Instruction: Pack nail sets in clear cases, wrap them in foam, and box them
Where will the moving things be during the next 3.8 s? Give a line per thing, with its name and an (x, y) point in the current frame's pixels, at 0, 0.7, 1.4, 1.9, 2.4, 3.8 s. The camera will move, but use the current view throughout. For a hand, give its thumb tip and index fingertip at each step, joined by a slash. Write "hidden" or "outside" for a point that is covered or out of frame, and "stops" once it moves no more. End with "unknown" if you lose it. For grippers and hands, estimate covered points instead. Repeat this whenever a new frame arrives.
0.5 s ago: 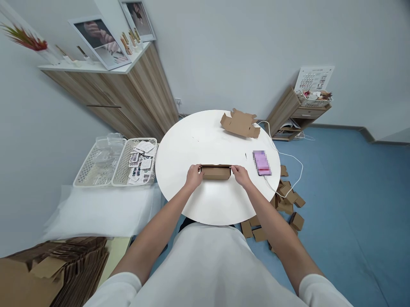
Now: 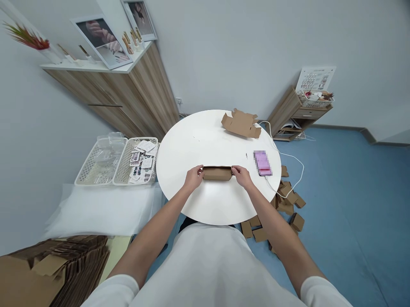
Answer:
small brown cardboard mailer box: (217, 173) (217, 176) (218, 190) (219, 191) (296, 217) hidden
left hand: (203, 174)/(204, 166) (203, 176)/(202, 171) (206, 199)/(203, 192) (209, 198)/(207, 187) (283, 221)/(279, 202) (136, 226)/(135, 218)
right hand: (233, 169)/(230, 168) (232, 176)/(232, 171) (230, 200)/(232, 192) (232, 201)/(235, 195) (307, 233)/(311, 231) (154, 214)/(156, 210)

